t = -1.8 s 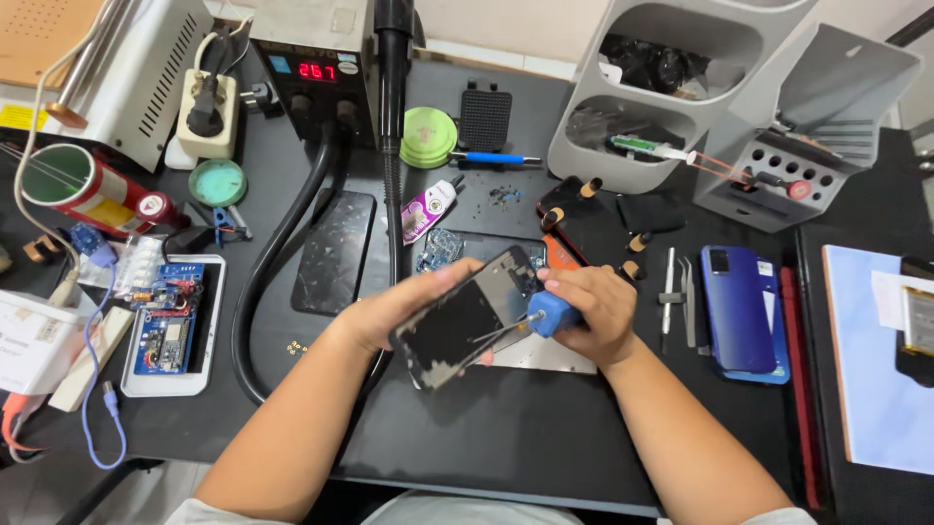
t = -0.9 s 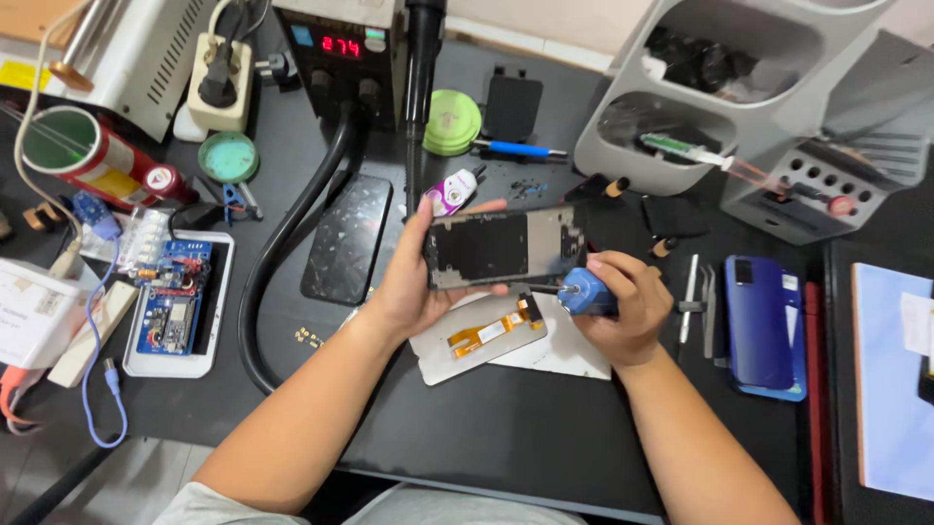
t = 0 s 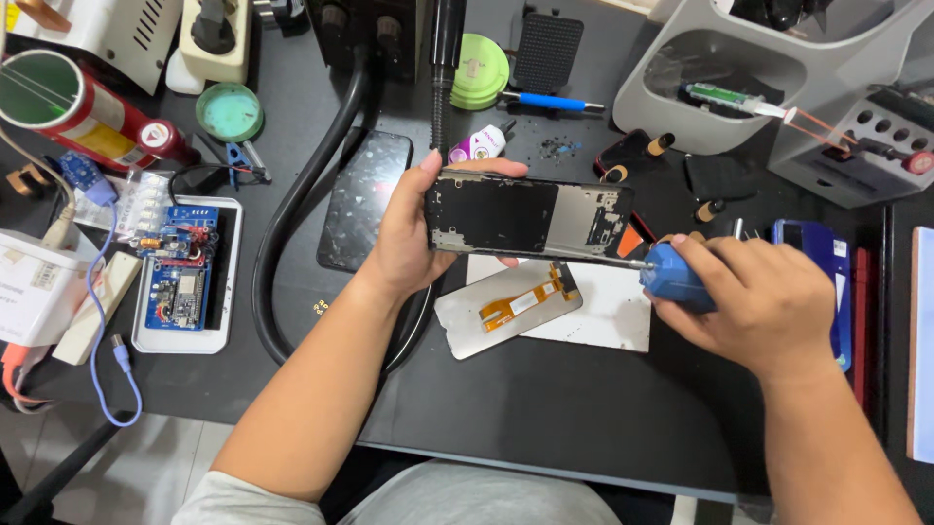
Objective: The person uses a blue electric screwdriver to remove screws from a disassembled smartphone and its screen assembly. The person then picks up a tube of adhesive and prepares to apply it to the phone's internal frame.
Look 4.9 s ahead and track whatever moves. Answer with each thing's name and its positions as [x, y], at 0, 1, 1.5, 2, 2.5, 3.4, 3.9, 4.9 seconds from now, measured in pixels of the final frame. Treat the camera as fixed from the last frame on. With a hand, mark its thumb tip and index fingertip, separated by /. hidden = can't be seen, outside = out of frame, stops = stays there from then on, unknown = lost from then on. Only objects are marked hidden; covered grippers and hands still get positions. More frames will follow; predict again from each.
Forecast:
blue electric screwdriver: [677, 277] [757, 347] [824, 355] [807, 347] [805, 374] [817, 361] [805, 374] [760, 378]
disassembled black smartphone frame: [528, 217] [569, 223] [581, 206] [581, 209] [587, 187] [577, 191] [576, 204] [597, 202]
left hand: [434, 149]/[525, 169] [444, 127]/[560, 161] [420, 99]/[570, 138] [427, 103]/[573, 137] [406, 85]/[570, 115] [379, 144]/[543, 128] [377, 163]/[543, 142] [395, 166]/[559, 142]
right hand: [660, 287]/[679, 240] [738, 371]/[771, 297] [786, 366]/[847, 297] [775, 368]/[825, 294] [765, 385]/[821, 314] [762, 369]/[840, 304] [751, 383]/[825, 323] [711, 392]/[772, 322]

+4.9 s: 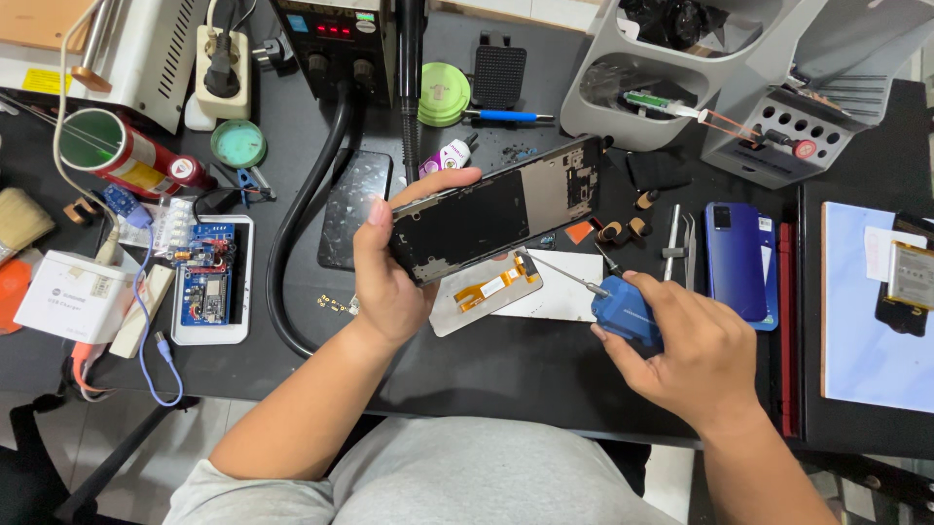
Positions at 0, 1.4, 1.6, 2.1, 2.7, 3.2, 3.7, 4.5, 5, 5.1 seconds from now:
blue electric screwdriver: [626, 312] [570, 337] [581, 332] [654, 316] [669, 296] [605, 312] [677, 293] [597, 223] [577, 215] [579, 213]
disassembled black smartphone frame: [496, 209] [508, 205] [500, 204] [521, 236] [534, 248] [484, 220] [546, 295] [560, 328] [548, 319] [548, 319]
left hand: [377, 198]/[475, 174] [397, 204]/[483, 171] [392, 206]/[480, 172] [411, 193]/[506, 189] [396, 197]/[503, 192] [480, 208]/[545, 210] [542, 344]/[533, 259] [567, 372]/[554, 291] [511, 194]/[499, 193] [505, 190]/[494, 190]
right hand: [600, 326]/[629, 275] [549, 355]/[570, 302] [559, 345]/[583, 294] [617, 316]/[664, 271] [629, 298]/[646, 260] [577, 312]/[581, 288] [664, 282]/[660, 260] [572, 238]/[602, 192] [567, 237]/[571, 181] [566, 234]/[574, 181]

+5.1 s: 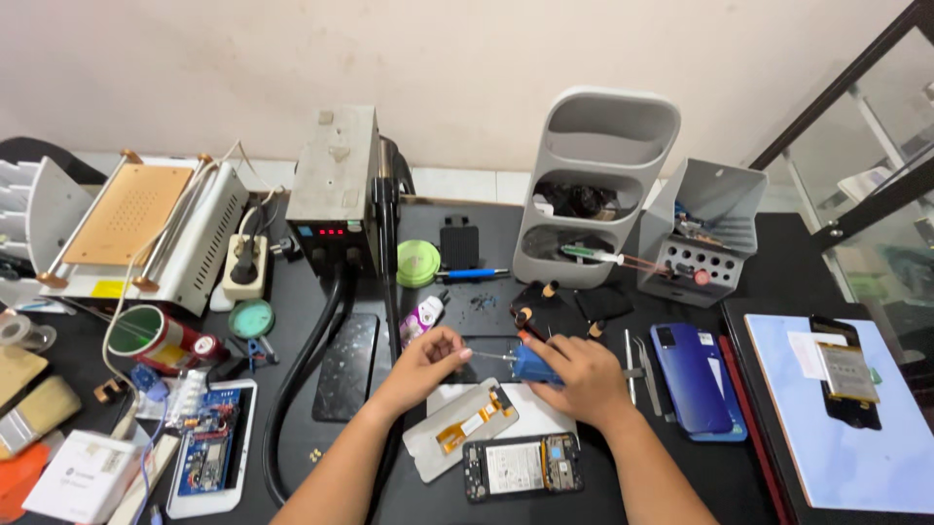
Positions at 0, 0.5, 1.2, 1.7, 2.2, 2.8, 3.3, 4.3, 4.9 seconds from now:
blue electric screwdriver: [537, 365] [541, 359] [546, 354] [546, 357] [546, 360] [551, 357] [496, 370] [395, 386] [377, 391]
left hand: [473, 351]/[466, 352] [470, 347]/[461, 353] [469, 354]/[460, 358] [465, 356]/[459, 361] [466, 361]/[458, 365] [464, 352]/[459, 344] [469, 358]/[492, 336] [488, 387]/[482, 373] [472, 390]/[466, 383]
right hand: [530, 383]/[528, 339] [537, 376]/[534, 333] [545, 368]/[539, 334] [552, 367]/[540, 337] [559, 362]/[541, 339] [548, 367]/[559, 335] [477, 395]/[510, 357] [544, 376]/[542, 367] [532, 379]/[538, 379]

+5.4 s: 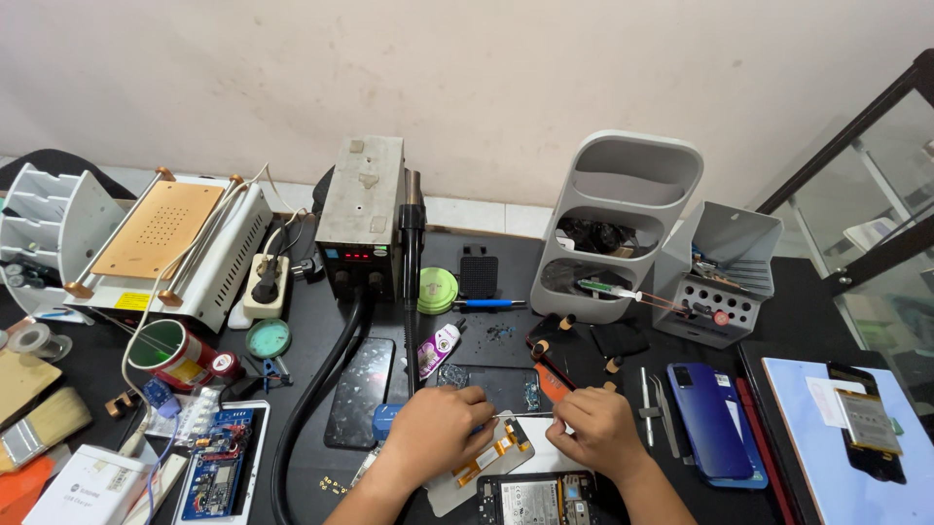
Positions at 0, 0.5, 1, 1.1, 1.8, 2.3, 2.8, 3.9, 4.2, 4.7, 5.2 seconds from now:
blue electric screwdriver: [388, 420] [388, 419] [392, 422] [392, 420] [427, 415] [540, 411] [623, 410] [613, 413] [574, 421] [563, 407] [562, 411]
silver screen panel with orange flex cable: [480, 464] [480, 464] [480, 464] [480, 464] [480, 464] [480, 464] [508, 473] [477, 352] stops
left hand: [492, 429]/[482, 421] [489, 431]/[479, 420] [495, 438]/[483, 430] [494, 441]/[485, 433] [481, 409]/[474, 405] [502, 412]/[493, 369] [497, 503]/[479, 431] [468, 389]/[469, 363] [472, 367]/[470, 341] stops
right hand: [555, 419]/[565, 422] [547, 426]/[556, 422] [555, 440]/[563, 438] [556, 443]/[567, 441] [595, 389]/[614, 337] [538, 433]/[542, 384] [605, 422]/[619, 384] [591, 422]/[613, 385] [560, 435]/[570, 394] [553, 421]/[561, 382] [549, 425]/[557, 385]

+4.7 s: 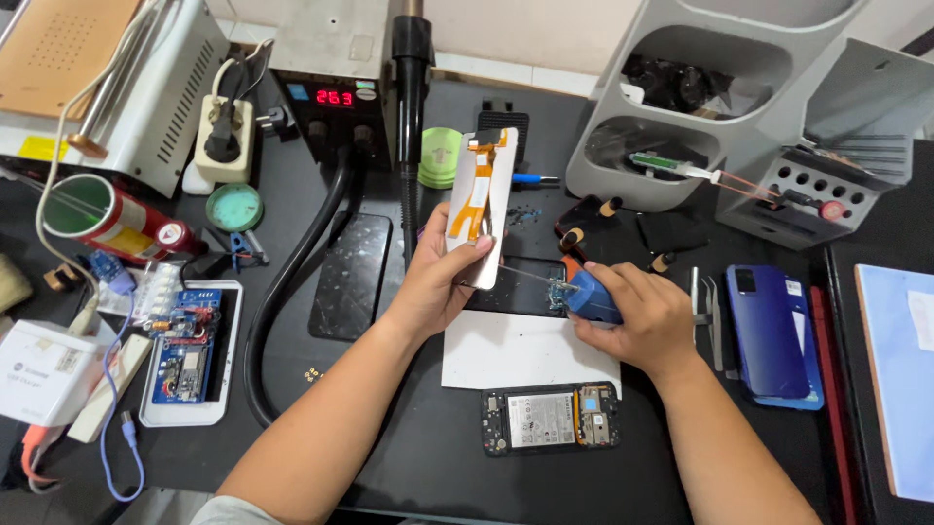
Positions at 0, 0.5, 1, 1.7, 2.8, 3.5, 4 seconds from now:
blue electric screwdriver: [591, 299] [589, 303] [583, 310] [591, 305] [608, 299] [625, 286] [618, 291]
silver screen panel with orange flex cable: [480, 207] [481, 210] [481, 209] [464, 217] [496, 248] [512, 258] [508, 254]
left hand: [485, 242]/[475, 214] [481, 247]/[474, 208] [477, 248]/[471, 208] [479, 249]/[476, 202] [500, 262]/[495, 225] [514, 281]/[512, 231] [510, 277]/[507, 228]
right hand: [574, 315]/[592, 267] [569, 319]/[587, 271] [565, 327]/[581, 280] [573, 314]/[592, 270] [584, 301]/[612, 265] [598, 287]/[632, 253] [594, 293]/[623, 259]

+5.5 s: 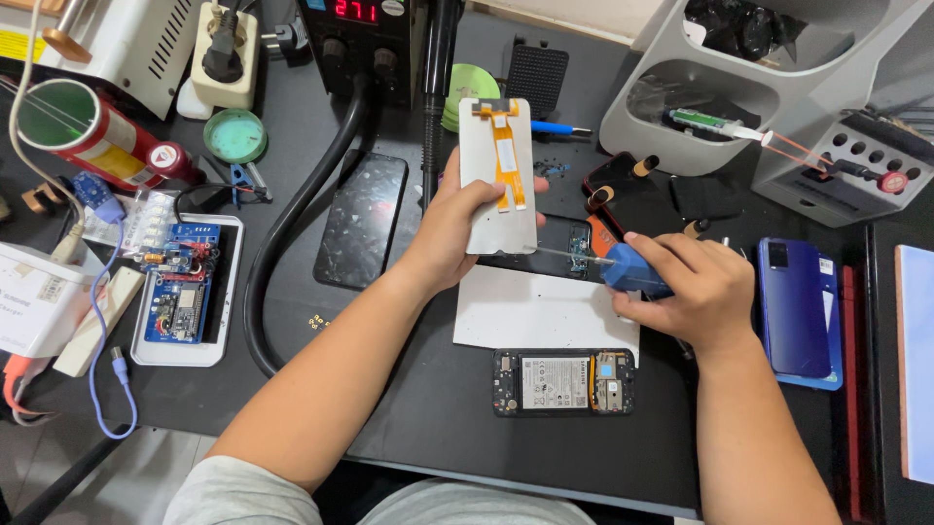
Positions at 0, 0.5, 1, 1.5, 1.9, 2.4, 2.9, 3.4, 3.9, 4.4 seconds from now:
blue electric screwdriver: [635, 271] [631, 277] [632, 278] [636, 278] [615, 283] [628, 280] [625, 282] [629, 284] [621, 273] [646, 272]
silver screen panel with orange flex cable: [498, 175] [499, 181] [498, 180] [498, 181] [505, 187] [503, 184] [509, 186] [507, 177] [525, 184] [512, 178]
left hand: [496, 187]/[501, 136] [497, 193]/[502, 141] [495, 193]/[502, 142] [495, 194]/[501, 144] [498, 199]/[512, 149] [498, 196]/[506, 145] [505, 198]/[517, 148] [500, 191]/[510, 137] [494, 164]/[551, 167] [489, 166]/[524, 142]
right hand: [617, 287]/[633, 239] [615, 292]/[627, 245] [618, 290]/[628, 247] [622, 291]/[630, 248] [600, 300]/[611, 256] [617, 292]/[626, 248] [616, 294]/[624, 249] [619, 293]/[626, 253] [603, 290]/[620, 244] [629, 281]/[645, 239]

